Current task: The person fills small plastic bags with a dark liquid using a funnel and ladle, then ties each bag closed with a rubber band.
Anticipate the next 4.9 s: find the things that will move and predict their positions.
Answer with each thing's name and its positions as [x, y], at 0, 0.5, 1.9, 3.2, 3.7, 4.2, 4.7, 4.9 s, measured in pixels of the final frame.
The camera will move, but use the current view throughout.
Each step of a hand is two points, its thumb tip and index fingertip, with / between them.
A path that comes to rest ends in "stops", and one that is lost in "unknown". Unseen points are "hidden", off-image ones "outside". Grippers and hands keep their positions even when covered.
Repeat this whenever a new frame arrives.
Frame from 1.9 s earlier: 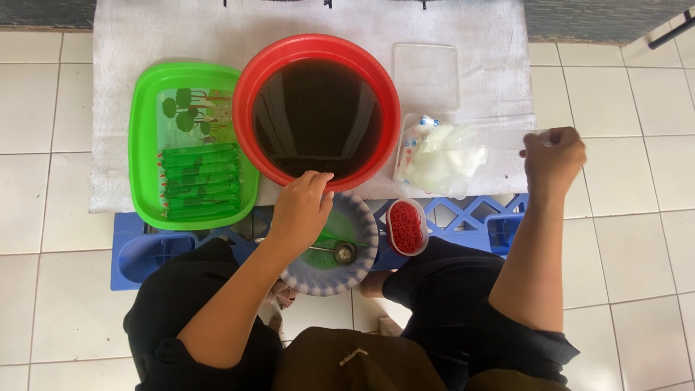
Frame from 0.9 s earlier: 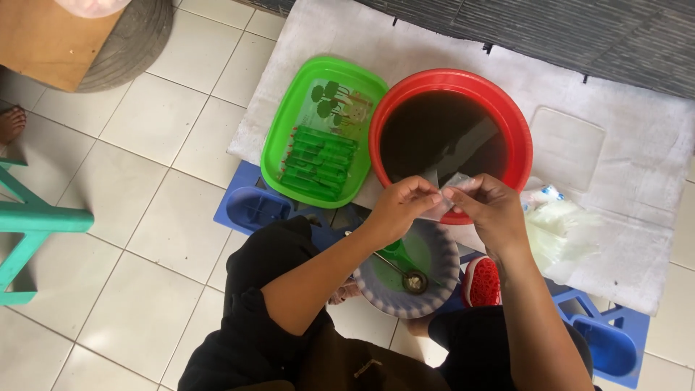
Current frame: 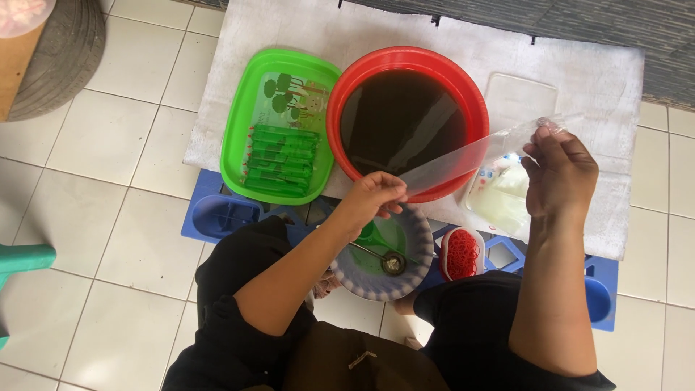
narrow clear plastic bag: [478, 155] [460, 156] [368, 161] [386, 171] [390, 183] [397, 185] [389, 182] [383, 178]
green plastic funnel: [366, 230] [366, 230] [359, 224] [439, 154] [437, 162] [428, 169] [416, 162] [403, 142]
left hand: [403, 188]/[402, 188] [382, 179]/[380, 174] [369, 153]/[375, 153] [399, 179]/[390, 165] [409, 182]/[408, 170] [412, 191]/[411, 177] [405, 181]/[401, 176] [394, 166]/[396, 160]
right hand: [542, 130]/[552, 138] [532, 132]/[538, 140] [362, 239]/[364, 238] [446, 180]/[446, 176] [447, 183]/[444, 177] [441, 193]/[435, 189] [432, 186]/[449, 168] [415, 208]/[416, 203]

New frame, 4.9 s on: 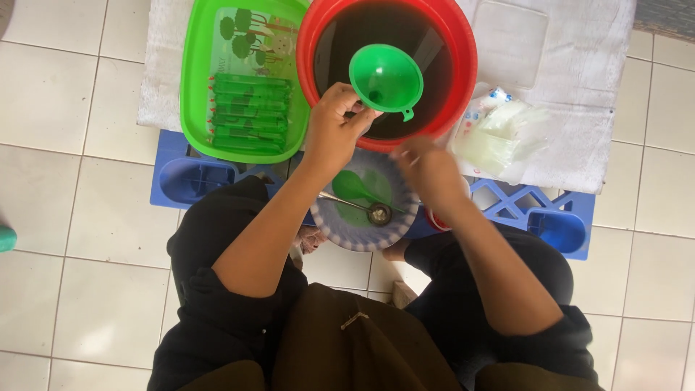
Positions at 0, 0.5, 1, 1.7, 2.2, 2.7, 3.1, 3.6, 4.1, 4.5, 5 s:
narrow clear plastic bag: [364, 124] [344, 109] hidden hidden hidden hidden hidden hidden hidden hidden hidden
green plastic funnel: [386, 78] [356, 50] [344, 35] [311, 25] [321, 34] [312, 26] [309, 26] [306, 24] [324, 29] [335, 37] [321, 30]
green plastic ladle: [362, 192] [359, 193] [410, 129] hidden hidden [362, 106] [385, 82] [414, 54] [360, 108] [385, 86] [412, 62]
left hand: [376, 109]/[378, 102] [352, 85]/[350, 73] [349, 66]/[348, 54] [317, 47]/[321, 46] [321, 54]/[325, 54] [316, 45]/[316, 50] [311, 44]/[313, 49] [309, 43]/[314, 47] [325, 47]/[331, 56] [331, 54]/[338, 55] [319, 53]/[324, 45]
right hand: [401, 156]/[401, 151] [378, 204]/[379, 202] [428, 145]/[433, 138] [362, 76]/[363, 81] [431, 68]/[432, 74] [376, 129]/[378, 125] [365, 68]/[367, 74] [430, 76]/[431, 77] [368, 122]/[373, 118] [371, 62]/[374, 75] [427, 84]/[429, 85]

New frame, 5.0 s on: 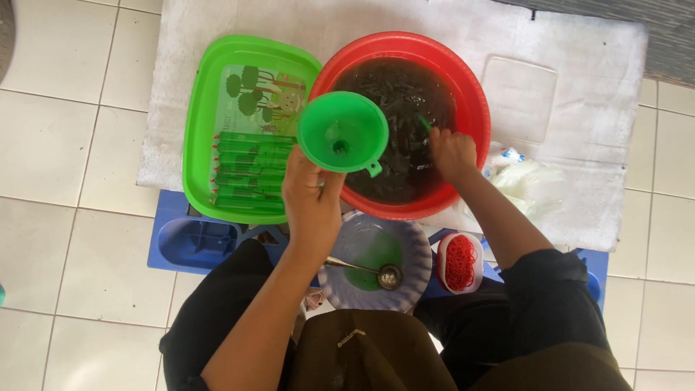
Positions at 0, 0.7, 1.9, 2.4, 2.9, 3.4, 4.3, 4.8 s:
green plastic funnel: [342, 133] [314, 120] [395, 138] [404, 140] [402, 150] [393, 142] [371, 140] [367, 142]
green plastic ladle: [425, 124] [364, 165] [466, 112] [472, 121] [462, 152] [452, 158] [385, 183] [399, 159]
left hand: [340, 157]/[344, 145] [321, 149]/[322, 138] [396, 164]/[392, 156] [403, 165]/[399, 159] [405, 169]/[400, 161] [390, 164]/[390, 157] [365, 163]/[367, 169] [368, 165]/[370, 171]
right hand: [438, 141]/[440, 142] [380, 169]/[390, 173] [505, 131]/[508, 155] [517, 137]/[522, 162] [498, 180]/[518, 182] [480, 188]/[508, 188] [403, 183]/[407, 187] [422, 167]/[420, 169]

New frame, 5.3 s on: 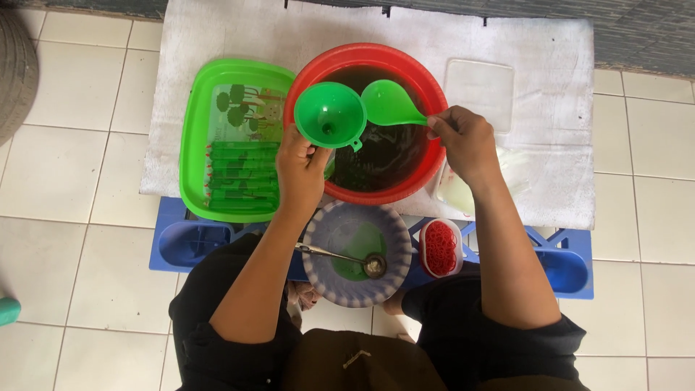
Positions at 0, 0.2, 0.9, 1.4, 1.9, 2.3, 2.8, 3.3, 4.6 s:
green plastic funnel: [330, 115] [328, 115] [326, 113] [345, 120] [341, 126] [333, 117] [319, 112] [302, 107] [360, 131]
green plastic ladle: [402, 110] [400, 114] [394, 109] [402, 85] [380, 107] [360, 116] [385, 148] [356, 175] [411, 103]
left hand: [329, 135]/[329, 132] [331, 135]/[330, 128] [329, 134]/[327, 130] [344, 145]/[343, 144] [341, 142]/[342, 135] [330, 141]/[332, 134] [317, 139]/[319, 133] [304, 134]/[304, 127] [356, 154]/[360, 149]
right hand: [432, 118]/[431, 125] [428, 125]/[428, 131] [421, 121]/[419, 125] [444, 101]/[439, 109] [417, 125]/[419, 124] [398, 126]/[403, 128] [399, 156]/[406, 155] [375, 174]/[376, 179] [453, 114]/[453, 123]

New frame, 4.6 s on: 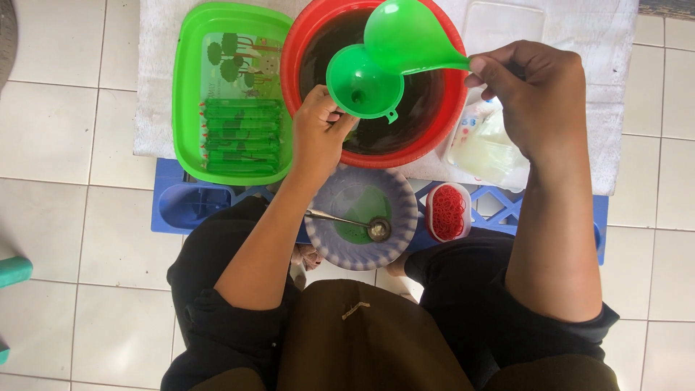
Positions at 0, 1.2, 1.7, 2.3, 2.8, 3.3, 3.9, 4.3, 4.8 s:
green plastic funnel: [364, 83] [341, 63] [316, 55] [313, 50] [349, 67] [359, 74] [355, 72] stops
green plastic ladle: [425, 47] [401, 50] [360, 134] [374, 93] [428, 40] [431, 42] [417, 43] [419, 43] [432, 42]
left hand: [359, 111]/[364, 104] [339, 95]/[339, 85] [318, 86]/[321, 81] [317, 84]/[315, 73] [347, 100]/[347, 93] [356, 103]/[356, 93] [352, 101]/[354, 91] [353, 101]/[353, 90] [349, 101]/[348, 93]
right hand: [475, 59]/[474, 72] [431, 69]/[436, 60] [385, 131]/[388, 137] [408, 95]/[404, 96] [474, 53]/[469, 57] [481, 53]/[477, 59] [467, 57]/[465, 57] [466, 59]/[463, 58] [479, 55]/[474, 61]

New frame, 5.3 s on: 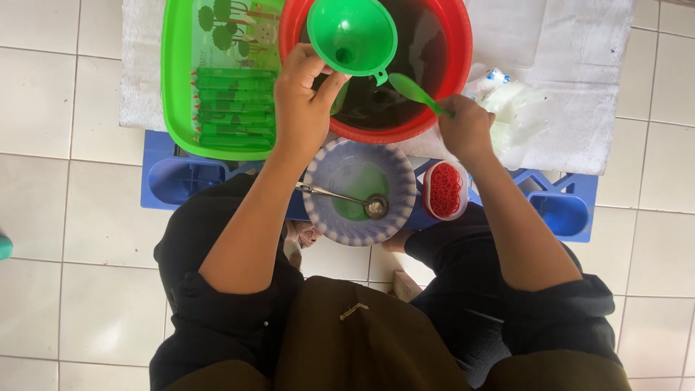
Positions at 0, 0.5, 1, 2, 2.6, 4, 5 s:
narrow clear plastic bag: [339, 100] [341, 107] [356, 113] [358, 85] [383, 113] [368, 143] [356, 137]
green plastic funnel: [352, 35] [358, 48] [373, 54] [342, 176] stops
green plastic ladle: [419, 96] [375, 184] [361, 198] [361, 198] [361, 198] [361, 198] hidden
left hand: [347, 70]/[347, 61] [353, 78]/[353, 76] [367, 89]/[371, 81] [359, 82]/[366, 74] [388, 99]/[396, 96] [373, 70]/[380, 84] [345, 52]/[358, 65]
right hand: [449, 114]/[437, 107] [395, 180]/[392, 185] [408, 107]/[428, 73] [350, 178]/[355, 180] [390, 115]/[393, 94] [372, 139]/[359, 138] [357, 143]/[360, 133]

